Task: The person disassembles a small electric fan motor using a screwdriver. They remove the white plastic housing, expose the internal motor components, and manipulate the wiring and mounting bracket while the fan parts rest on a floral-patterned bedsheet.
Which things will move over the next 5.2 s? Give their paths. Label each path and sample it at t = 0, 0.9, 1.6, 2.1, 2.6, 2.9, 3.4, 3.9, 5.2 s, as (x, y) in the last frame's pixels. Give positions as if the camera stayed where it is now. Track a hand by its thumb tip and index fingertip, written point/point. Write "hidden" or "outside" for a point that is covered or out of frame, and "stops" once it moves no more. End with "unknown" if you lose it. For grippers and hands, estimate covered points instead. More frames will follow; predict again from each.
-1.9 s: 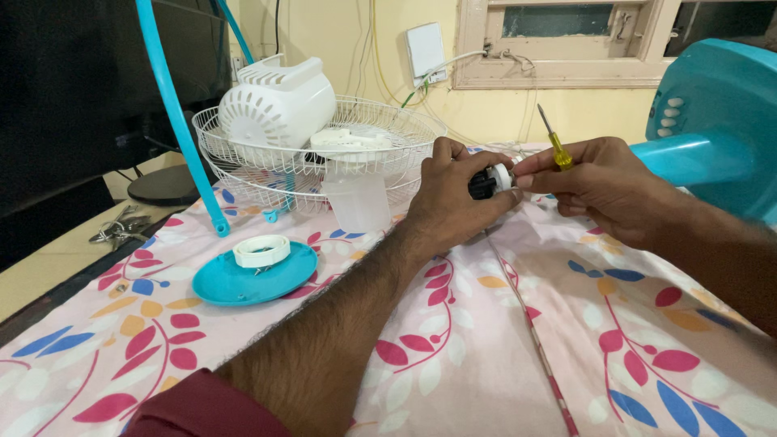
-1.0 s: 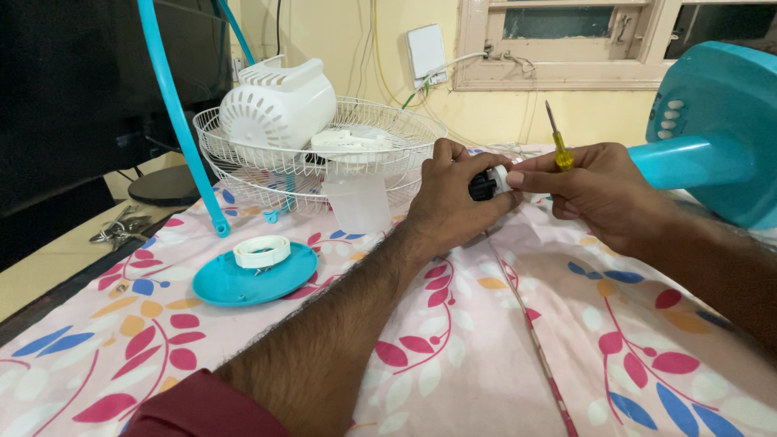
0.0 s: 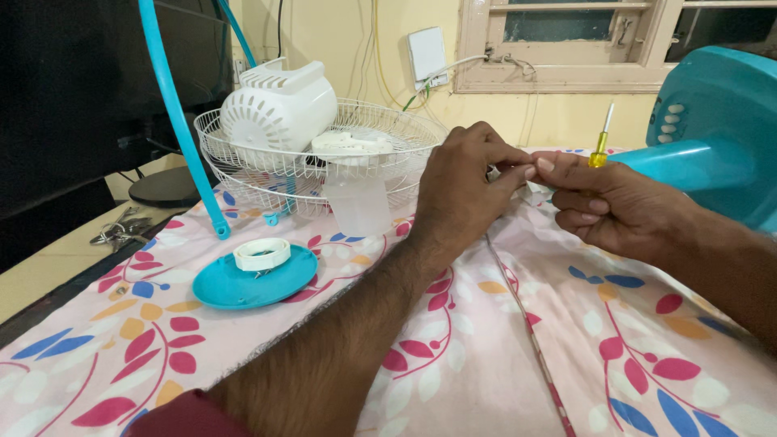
yellow-handled screwdriver: (601, 146) (600, 147) (602, 146) (605, 154) (672, 209) (748, 237) (744, 136) (560, 145) (559, 152)
fan motor with black gearbox: (494, 174) (495, 170) (496, 174) (501, 179) (498, 181) (498, 181) (498, 183) (490, 181) (491, 189)
small metal screw: hidden hidden hidden (542, 182) (604, 214) (639, 232) (694, 261) hidden hidden
left hand: (530, 173)/(527, 164) (528, 165)/(519, 163) (528, 174)/(522, 170) (535, 188)/(530, 183) (522, 182)/(520, 179) (520, 182)/(518, 178) (502, 169)/(502, 161) (509, 202)/(493, 168) (513, 221)/(502, 177)
right hand: (553, 163)/(540, 169) (543, 167)/(529, 174) (547, 169)/(526, 172) (557, 184)/(548, 191) (633, 243)/(636, 237) (681, 271)/(687, 260) (673, 180)/(677, 163) (529, 170)/(517, 165) (523, 176)/(513, 174)

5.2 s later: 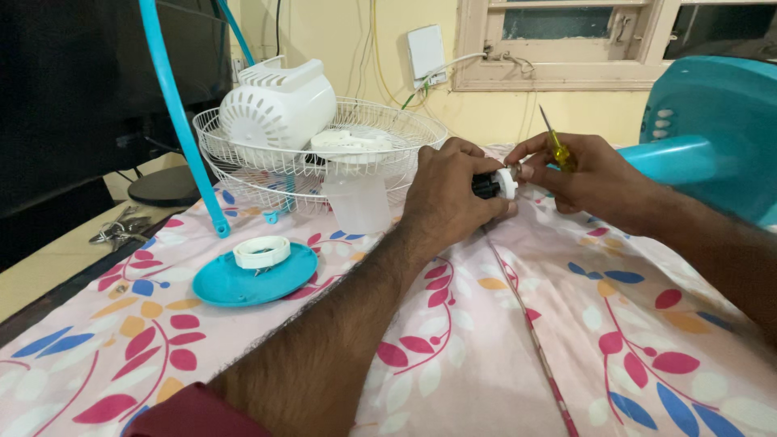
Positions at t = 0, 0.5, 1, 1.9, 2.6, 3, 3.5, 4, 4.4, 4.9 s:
yellow-handled screwdriver: (557, 147) (557, 138) (593, 131) (586, 146) (541, 155) (532, 176) (539, 170) (562, 148) (581, 142) (570, 146)
fan motor with black gearbox: (489, 185) (492, 182) (484, 182) (483, 183) (477, 170) (479, 181) (481, 185) (489, 169) (488, 161) (492, 176)
left hand: (511, 216)/(500, 172) (519, 228)/(483, 138) (504, 226)/(450, 171) (500, 226)/(459, 163) (498, 207)/(455, 155) (503, 225)/(451, 154) (499, 231)/(442, 174) (503, 209)/(464, 176) (498, 200)/(465, 179) (508, 219)/(454, 158)
right hand: (521, 171)/(511, 170) (519, 162)/(513, 140) (549, 181)/(565, 135) (546, 195)/(558, 159) (518, 166)/(509, 159) (499, 201)/(494, 175) (504, 197)/(500, 177) (520, 174)/(507, 163) (533, 179)/(521, 149) (530, 189)/(521, 167)

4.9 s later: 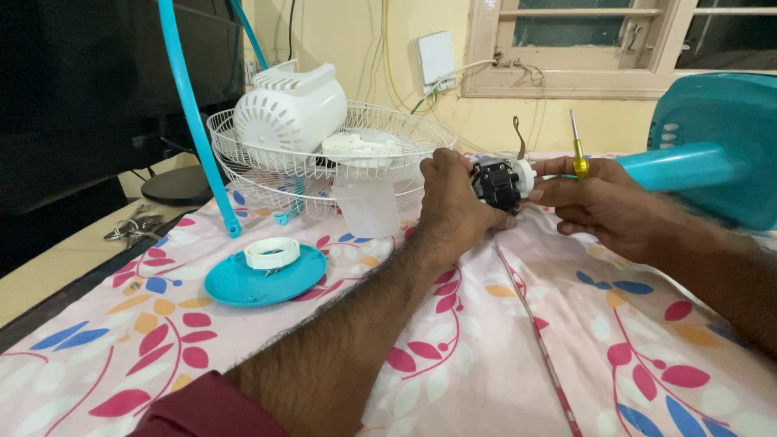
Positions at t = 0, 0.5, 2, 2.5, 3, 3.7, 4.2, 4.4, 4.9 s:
yellow-handled screwdriver: (579, 155) (566, 163) (647, 159) (676, 146) (654, 150) (596, 158) (580, 171) (576, 166) (597, 181)
fan motor with black gearbox: (500, 183) (502, 192) (507, 199) (540, 192) (537, 193) (505, 193) stops
teal fan base and neck: (711, 153) (711, 153) (709, 152) (699, 142) (688, 141) stops
left hand: (516, 226)/(463, 165) (506, 233)/(470, 183) (483, 202)/(482, 195) (529, 201)/(501, 155) (521, 199)/(504, 165) (476, 184)/(460, 188) (473, 180)/(461, 197) stops
right hand: (538, 197)/(529, 176) (541, 214)/(536, 191) (590, 161)/(595, 179) (625, 139)/(611, 170) (624, 139)/(602, 173) (589, 160)/(607, 193) (576, 178)/(579, 176) (590, 170)/(592, 181) (583, 185)/(592, 184)

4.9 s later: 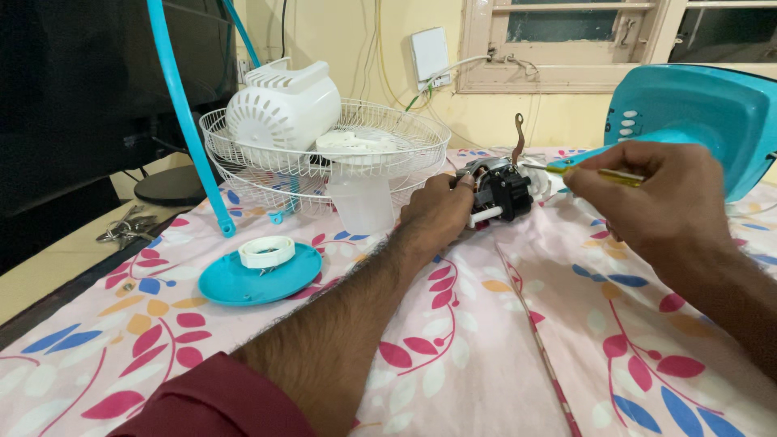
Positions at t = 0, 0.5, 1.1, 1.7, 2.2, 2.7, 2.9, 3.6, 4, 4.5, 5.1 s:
yellow-handled screwdriver: (589, 175) (571, 176) (542, 178) (564, 184) (566, 188) (541, 178) (538, 180) (533, 173) (542, 178) (529, 172) (526, 171)
left hand: (469, 178)/(458, 191) (484, 176)/(459, 186) (488, 181)/(466, 188) (490, 186)/(467, 195) (492, 187)/(466, 195) stops
right hand: (575, 179)/(584, 177) (560, 183)/(572, 178) (550, 177)/(566, 202) (540, 184)/(570, 195) (536, 185)/(564, 189) (533, 195)/(555, 182) (540, 185)/(566, 192) (536, 166)/(554, 197) (545, 168)/(550, 191) (533, 172)/(550, 198) (527, 173)/(557, 199)

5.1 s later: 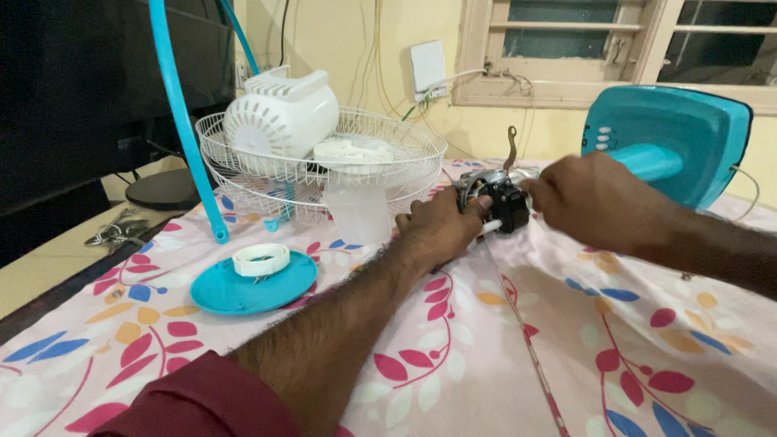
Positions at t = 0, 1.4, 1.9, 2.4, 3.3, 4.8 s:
yellow-handled screwdriver: (522, 185) (531, 189) (534, 194) (537, 198) (523, 193) hidden
left hand: (491, 203)/(457, 208) (491, 209)/(457, 213) (502, 214)/(470, 211) (493, 202)/(475, 169) (492, 200)/(464, 174) (492, 206)/(480, 171)
right hand: (523, 187)/(552, 213) (534, 195)/(554, 213) (524, 190)/(548, 201) (541, 204)/(552, 214) (533, 198)/(548, 206) (544, 217)/(529, 200)

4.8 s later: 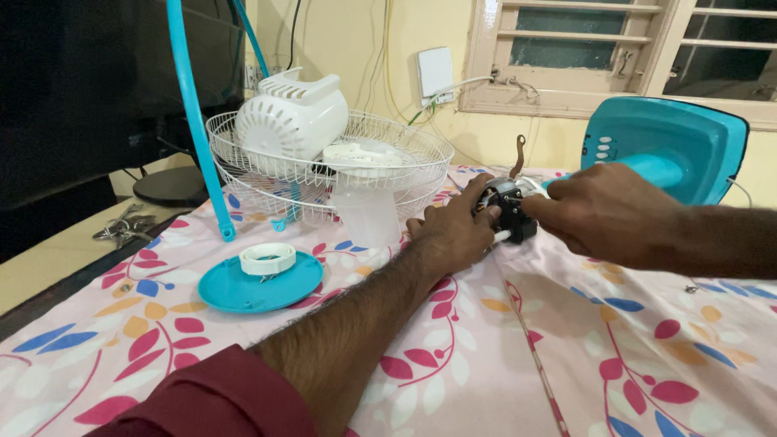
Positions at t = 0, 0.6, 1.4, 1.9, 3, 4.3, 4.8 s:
yellow-handled screwdriver: hidden hidden (632, 212) (542, 170) (574, 182) (575, 180) (591, 178)
fan motor with black gearbox: (507, 209) (503, 208) (488, 199) (489, 205) (492, 207) (493, 200) (497, 202)
left hand: (499, 213)/(487, 177) (495, 213)/(485, 177) (478, 194)/(450, 169) (473, 206)/(450, 175) (481, 208)/(452, 175) (482, 201)/(446, 187) (486, 203)/(450, 192)
right hand: (551, 225)/(536, 207) (516, 201)/(538, 210) (611, 178)/(607, 203) (524, 139)/(506, 154) (550, 206)/(536, 204) (535, 213)/(530, 197) (541, 211)/(540, 197)

